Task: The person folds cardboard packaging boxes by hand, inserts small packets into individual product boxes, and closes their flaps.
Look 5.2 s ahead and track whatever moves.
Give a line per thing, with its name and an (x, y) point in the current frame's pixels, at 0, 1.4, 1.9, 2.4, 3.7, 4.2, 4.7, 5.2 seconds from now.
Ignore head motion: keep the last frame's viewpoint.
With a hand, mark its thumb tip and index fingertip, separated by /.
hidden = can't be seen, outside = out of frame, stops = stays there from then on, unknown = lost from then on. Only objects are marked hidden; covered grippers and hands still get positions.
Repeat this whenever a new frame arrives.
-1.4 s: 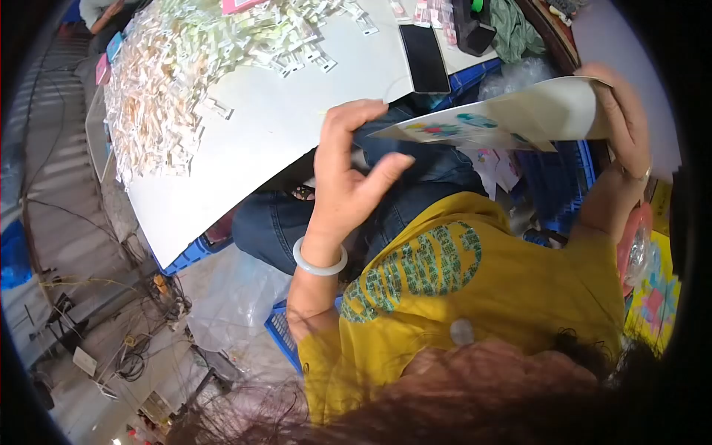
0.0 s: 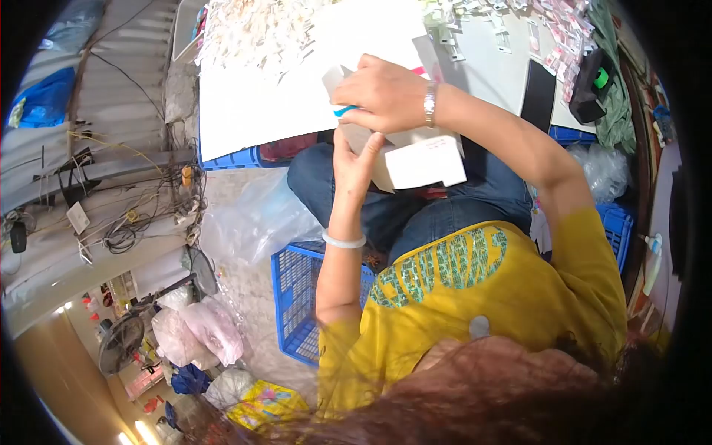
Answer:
white cardboard display box with window: (389, 100) (345, 98) (348, 92) (363, 96) (347, 102) (361, 88) (375, 56) (384, 70)
left hand: (380, 137)/(353, 114) (343, 112)/(311, 101) (304, 135)/(282, 138) (333, 130)/(336, 121) (302, 153)/(331, 115) (367, 153)/(380, 109) (345, 192)/(313, 159) (390, 138)/(335, 85)
right hand: (347, 118)/(345, 106) (375, 101)/(364, 75) (401, 55)/(395, 42) (406, 34)/(403, 36) (455, 105)/(458, 96) (420, 99)/(398, 55) outside (434, 75)/(398, 82)

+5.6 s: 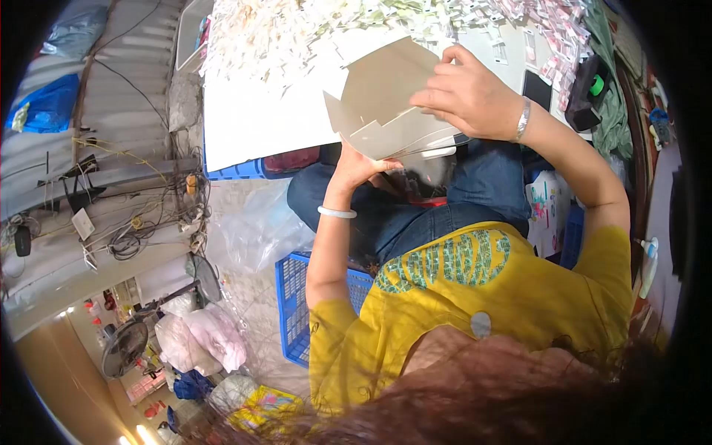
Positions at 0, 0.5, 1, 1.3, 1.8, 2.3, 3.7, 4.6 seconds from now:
white cardboard display box with window: (392, 100) (395, 93) (397, 92) (395, 94) (396, 93) (395, 94) (393, 98) (406, 96)
left hand: (397, 167)/(383, 133) (402, 155)/(386, 114) (397, 134)/(388, 121) (397, 136)/(389, 120) (398, 133)/(386, 113) (396, 137)/(386, 117) (401, 139)/(392, 117) (407, 153)/(373, 105)
right hand: (438, 110)/(421, 106) (412, 108)/(402, 96) (543, 79)/(540, 70) (518, 120)/(554, 106) (518, 117)/(557, 104) (522, 119)/(559, 105) (477, 185)/(483, 159) (396, 101)/(405, 101)

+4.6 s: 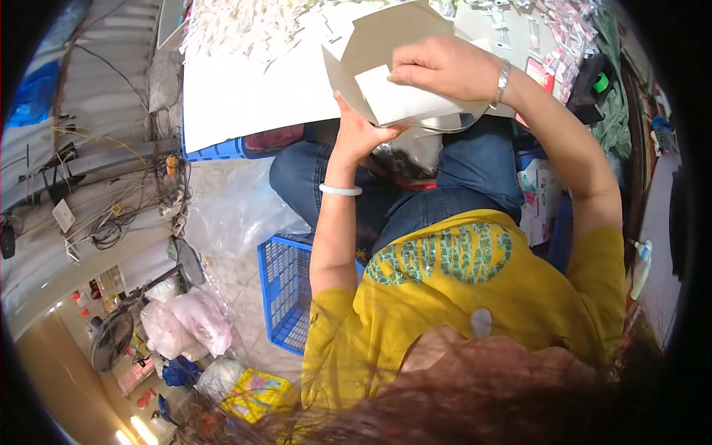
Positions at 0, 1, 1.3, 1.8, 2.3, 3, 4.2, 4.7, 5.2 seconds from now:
white cardboard display box with window: (403, 72) (396, 56) (401, 56) (400, 54) (403, 51) (405, 48) (415, 43) (415, 47) (412, 52)
left hand: (399, 134)/(364, 81) (396, 129)/(366, 69) (404, 123)/(355, 57) (423, 104)/(320, 70) (420, 105)/(353, 69) (343, 47)/(329, 25) (417, 81)/(392, 39) (422, 94)/(381, 46) (413, 110)/(339, 30)
right hand: (395, 76)/(404, 77) (391, 54)/(404, 54) (400, 60)/(409, 57) (391, 57)/(407, 58) (387, 57)/(415, 60) (396, 49)/(415, 53) (444, 22)/outside (453, 24)/(455, 23) (418, 47)/(392, 8)

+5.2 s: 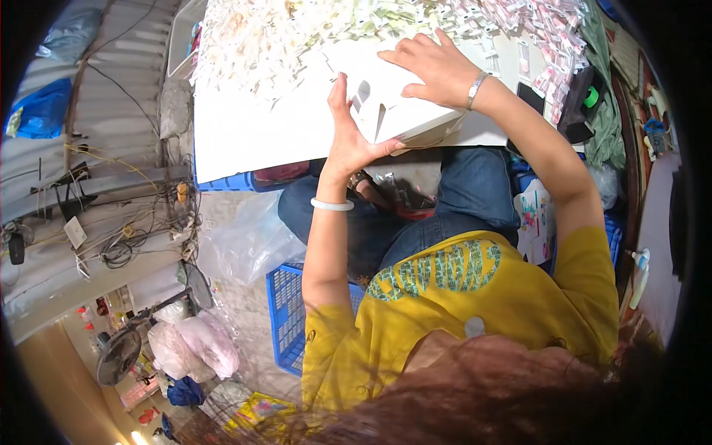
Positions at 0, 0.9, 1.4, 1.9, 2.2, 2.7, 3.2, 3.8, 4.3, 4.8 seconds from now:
white cardboard display box with window: (403, 95) (408, 95) (409, 92) (399, 94) (379, 92) (361, 115) (269, 122) (267, 150) (256, 134) (256, 134)
left hand: (405, 151)/(336, 77) (407, 149)/(341, 76) (405, 153)/(342, 76) (397, 146)/(330, 86) (342, 123)/(292, 106) (321, 175)/(332, 137) (251, 331)/(329, 300) (285, 390)/(372, 409) (447, 404)/(483, 408) (462, 417)/(501, 420)
right hand: (409, 88)/(384, 52) (424, 81)/(388, 51) (425, 76)/(399, 47) (456, 82)/(441, 54) (474, 81)/(467, 54) (366, 153)/(351, 123) (302, 148)/(292, 153) (312, 149)/(286, 142) (420, 138)/(415, 120) (421, 136)/(413, 119)

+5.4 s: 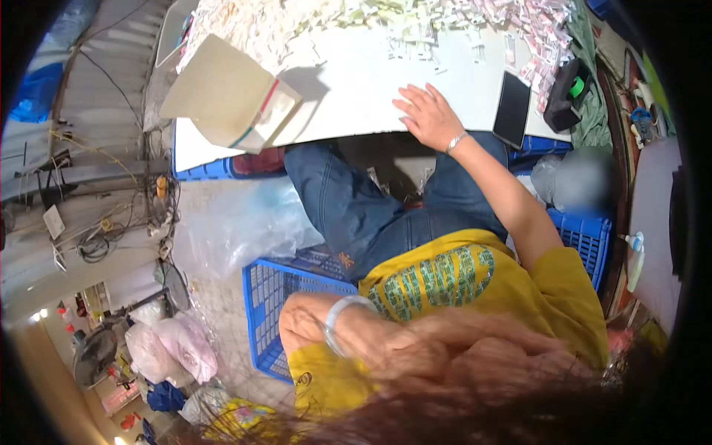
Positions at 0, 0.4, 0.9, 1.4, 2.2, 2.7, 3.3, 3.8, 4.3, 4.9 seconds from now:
left hand: (427, 361)/(517, 358) (307, 183)/(327, 170) (336, 203)/(339, 195) (256, 312)/(276, 276) (285, 166)/(294, 169) (312, 151)/(310, 150) (311, 159)/(310, 159) (287, 156)/(277, 158) (272, 146)/(252, 149) (270, 147)/(254, 152)
right hand: (405, 119)/(398, 101) (406, 24)/(413, 4) outside (379, 51)/(370, 34) (382, 119)/(366, 112) (383, 117)/(368, 113) (385, 114)/(370, 110) (384, 108)/(378, 105) (381, 112)/(373, 109) (381, 114)/(370, 109)

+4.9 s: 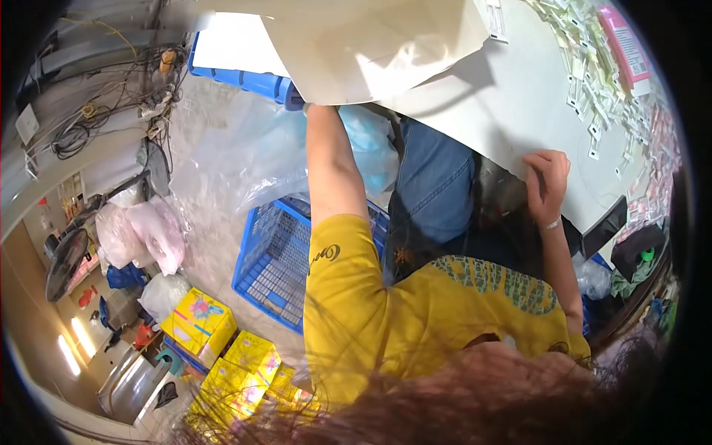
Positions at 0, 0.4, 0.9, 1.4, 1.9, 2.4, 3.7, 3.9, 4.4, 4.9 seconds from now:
stack of flat pink product boxes: hidden hidden hidden hidden hidden hidden hidden hidden (343, 168) (452, 241)
left hand: (337, 64)/(311, 61) (344, 63)/(320, 63) (348, 77)/(338, 89) (327, 77)/(334, 69) (329, 71)/(335, 62) (333, 77)/(337, 67) (336, 77)/(346, 74) (335, 85)/(347, 80) (339, 190)/(342, 169) (439, 263)/(422, 213)
right hand: (533, 169)/(530, 158) (531, 166)/(528, 159) (528, 168)/(525, 159) (529, 171)/(524, 157) (527, 171)/(524, 158) (523, 168)/(521, 156) (524, 168)/(521, 156) (525, 170)/(523, 156) (529, 179)/(530, 173) (477, 260)/(517, 201)

